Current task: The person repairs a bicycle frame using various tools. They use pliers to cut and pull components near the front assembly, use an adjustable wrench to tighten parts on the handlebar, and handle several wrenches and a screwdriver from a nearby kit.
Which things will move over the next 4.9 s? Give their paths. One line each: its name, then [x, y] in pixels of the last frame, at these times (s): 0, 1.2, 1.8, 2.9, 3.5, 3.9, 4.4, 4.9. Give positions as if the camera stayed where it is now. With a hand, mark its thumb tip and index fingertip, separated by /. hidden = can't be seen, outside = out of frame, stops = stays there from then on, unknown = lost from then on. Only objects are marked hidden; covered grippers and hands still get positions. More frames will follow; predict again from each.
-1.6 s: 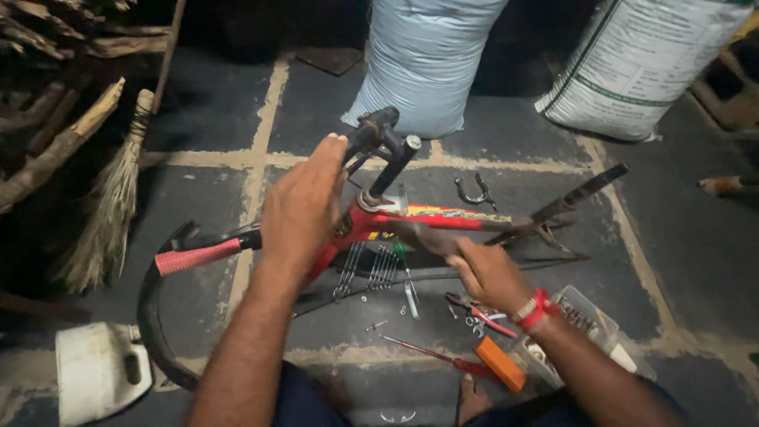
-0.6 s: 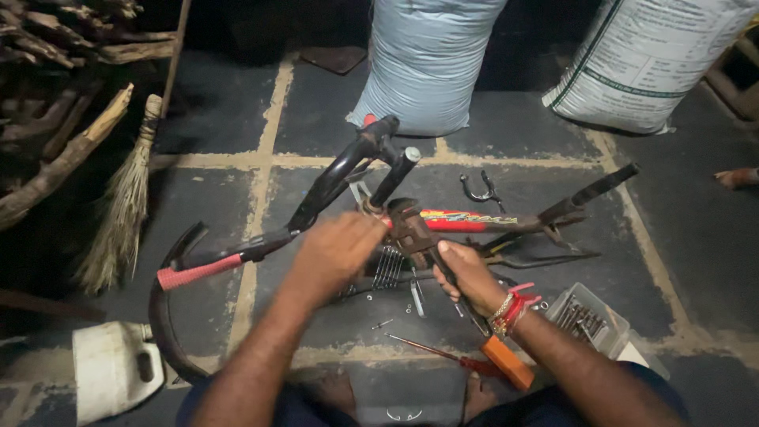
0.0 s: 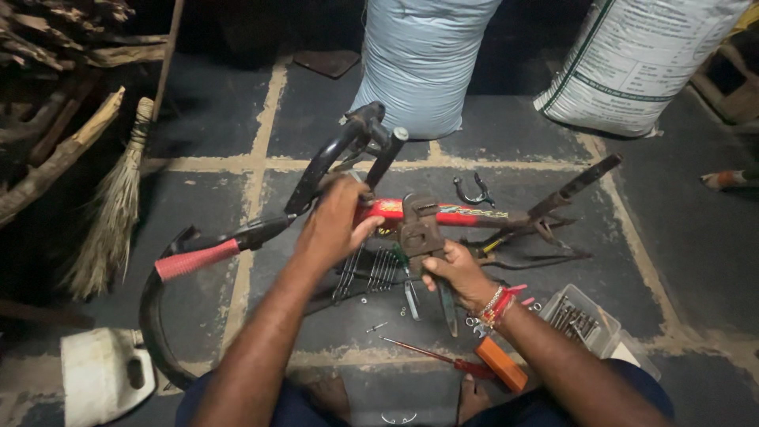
left hand: [380, 221]/[364, 183] [406, 262]/[352, 191] [412, 267]/[356, 195] [411, 259]/[357, 189] [411, 259]/[368, 189] [411, 259]/[371, 192] [411, 249]/[375, 188] [408, 242]/[388, 201]
right hand: [424, 260]/[416, 250] [422, 223]/[424, 228] [420, 218]/[415, 233] [418, 220]/[420, 216] [416, 226]/[431, 207] [423, 221]/[420, 217] [422, 228]/[425, 221] [422, 226]/[427, 218]

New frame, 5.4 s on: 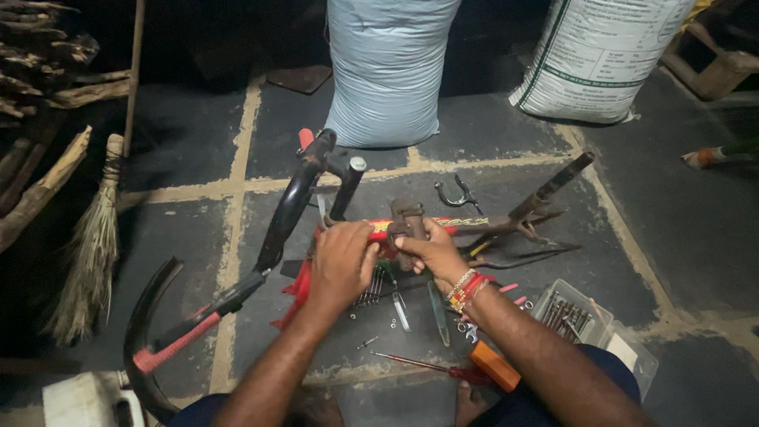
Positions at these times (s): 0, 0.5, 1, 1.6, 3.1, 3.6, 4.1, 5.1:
rusty pipe wrench: [414, 247] [403, 246] [398, 244] [407, 244] [402, 241] stops
left hand: [375, 248]/[370, 227] [388, 235]/[369, 212] [387, 235]/[370, 211] [394, 237]/[387, 209] [389, 237]/[385, 202] [390, 240]/[371, 201] [395, 238]/[386, 203] [395, 242]/[388, 208]
right hand: [399, 240]/[403, 229] [404, 240]/[394, 224] [399, 239]/[394, 217] [413, 235]/[409, 244] [413, 235]/[408, 220] stops

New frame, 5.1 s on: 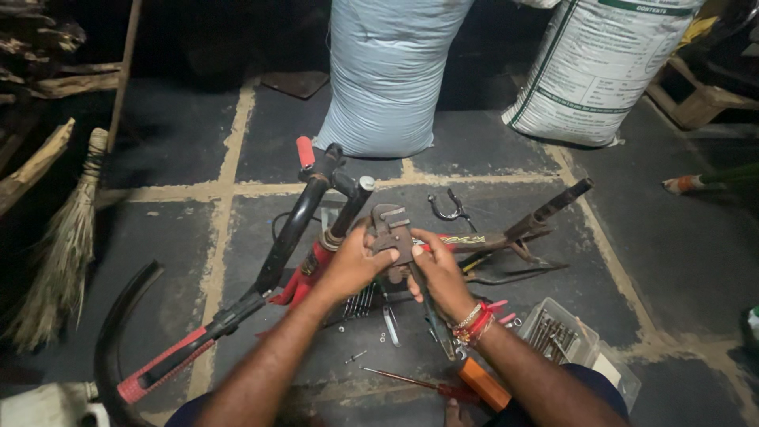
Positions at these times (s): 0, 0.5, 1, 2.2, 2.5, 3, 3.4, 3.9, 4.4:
left hand: [395, 254]/[389, 219] [391, 254]/[389, 225] [398, 254]/[389, 228] [391, 257]/[389, 222] [394, 258]/[395, 232] [392, 260]/[384, 227] [396, 261]/[387, 233] [393, 259]/[388, 228] [391, 264]/[396, 239]

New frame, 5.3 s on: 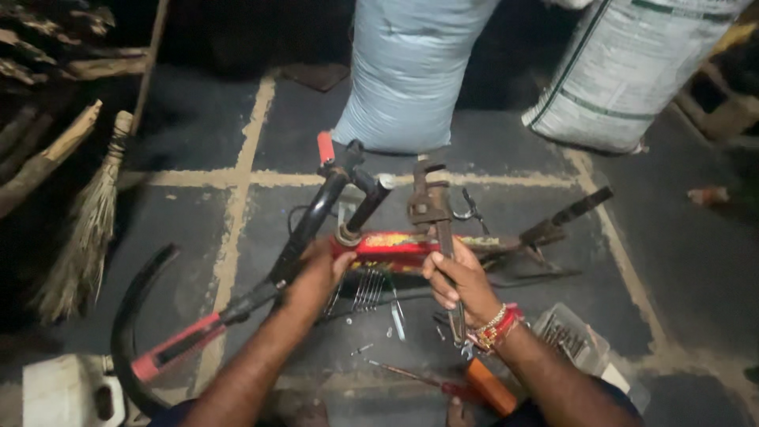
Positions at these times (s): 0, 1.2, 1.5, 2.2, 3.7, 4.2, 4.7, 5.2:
rusty pipe wrench: [439, 228] [385, 272] [373, 279] [357, 277] [382, 262] [379, 263] [383, 266] [385, 269]
left hand: [353, 257]/[321, 253] [335, 234]/[337, 209] [335, 233]/[347, 211] [334, 226]/[355, 211] [333, 235]/[339, 228] [341, 216]/[352, 213] [337, 214]/[355, 221] [343, 220]/[356, 232]
right hand: [435, 256]/[427, 231] [378, 328]/[386, 284] [345, 347]/[365, 288] [317, 347]/[349, 283] [372, 321]/[391, 261] [356, 316]/[383, 266] [378, 324]/[393, 270] [373, 326]/[390, 276]

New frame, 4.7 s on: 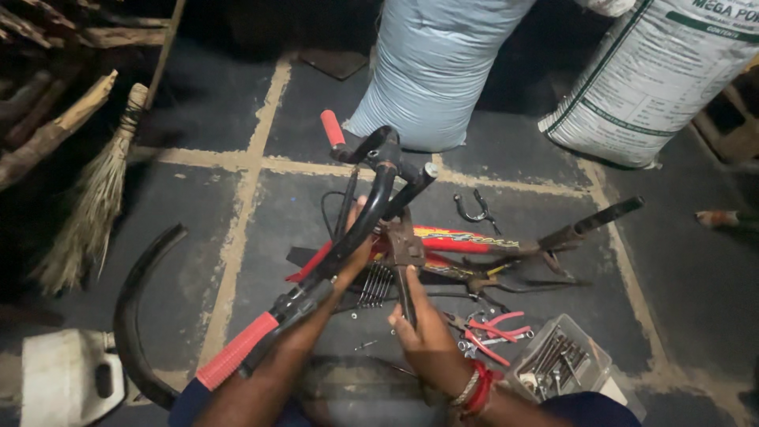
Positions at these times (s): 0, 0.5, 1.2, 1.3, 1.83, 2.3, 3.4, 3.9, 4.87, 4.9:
rusty pipe wrench: [406, 263] [407, 266] [446, 274] [452, 279] [454, 285] [446, 272] [404, 273] [414, 263] stops
left hand: [360, 208]/[375, 217] [365, 214]/[375, 228] [373, 218]/[378, 222] [373, 217]/[376, 219] [361, 219]/[365, 225] [371, 242]/[379, 254] [352, 261]/[346, 253] [355, 250]/[353, 240] [356, 237]/[358, 225] [356, 237]/[358, 225]
right hand: [397, 320]/[415, 267] [393, 322]/[412, 273] [452, 335]/[456, 282] [455, 344]/[460, 290] [466, 348]/[471, 294] [474, 312]/[466, 278] [413, 305]/[411, 279] [428, 281]/[429, 257] [421, 276]/[421, 255] [423, 275]/[424, 253]

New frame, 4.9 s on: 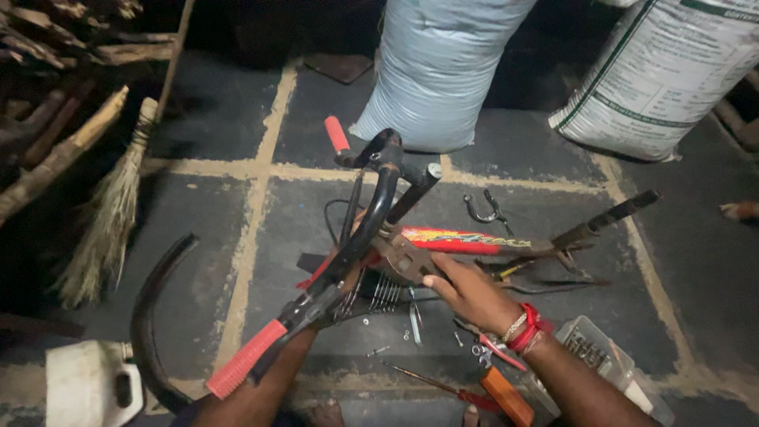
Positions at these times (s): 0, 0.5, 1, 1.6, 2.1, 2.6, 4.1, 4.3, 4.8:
rusty pipe wrench: [417, 266] [416, 260] [414, 263] [414, 267] [416, 264] [422, 262] [420, 256] [419, 255] [419, 249]
red bicycle frame: [457, 241] [457, 238] [461, 239] [458, 239] [458, 239] [459, 237] [473, 244] stops
black handlebar with pink grips: [387, 185] [387, 185] [387, 185] [387, 185] [387, 185] [390, 190] [412, 183] [437, 188] [423, 186]
left hand: [359, 242]/[361, 230] [357, 241]/[362, 229] [354, 244]/[360, 230] [368, 228]/[379, 208] [371, 221]/[380, 215] [369, 225]/[383, 227] [312, 208]/[275, 137] [347, 217]/[278, 157] [336, 202]/[287, 163]
right hand: [428, 280]/[429, 257] [430, 273]/[436, 238] [428, 279]/[432, 242] [427, 282]/[431, 249] [428, 283]/[434, 247] [438, 275]/[439, 240] [434, 268]/[437, 236] [434, 268]/[437, 239] [433, 261]/[434, 230]

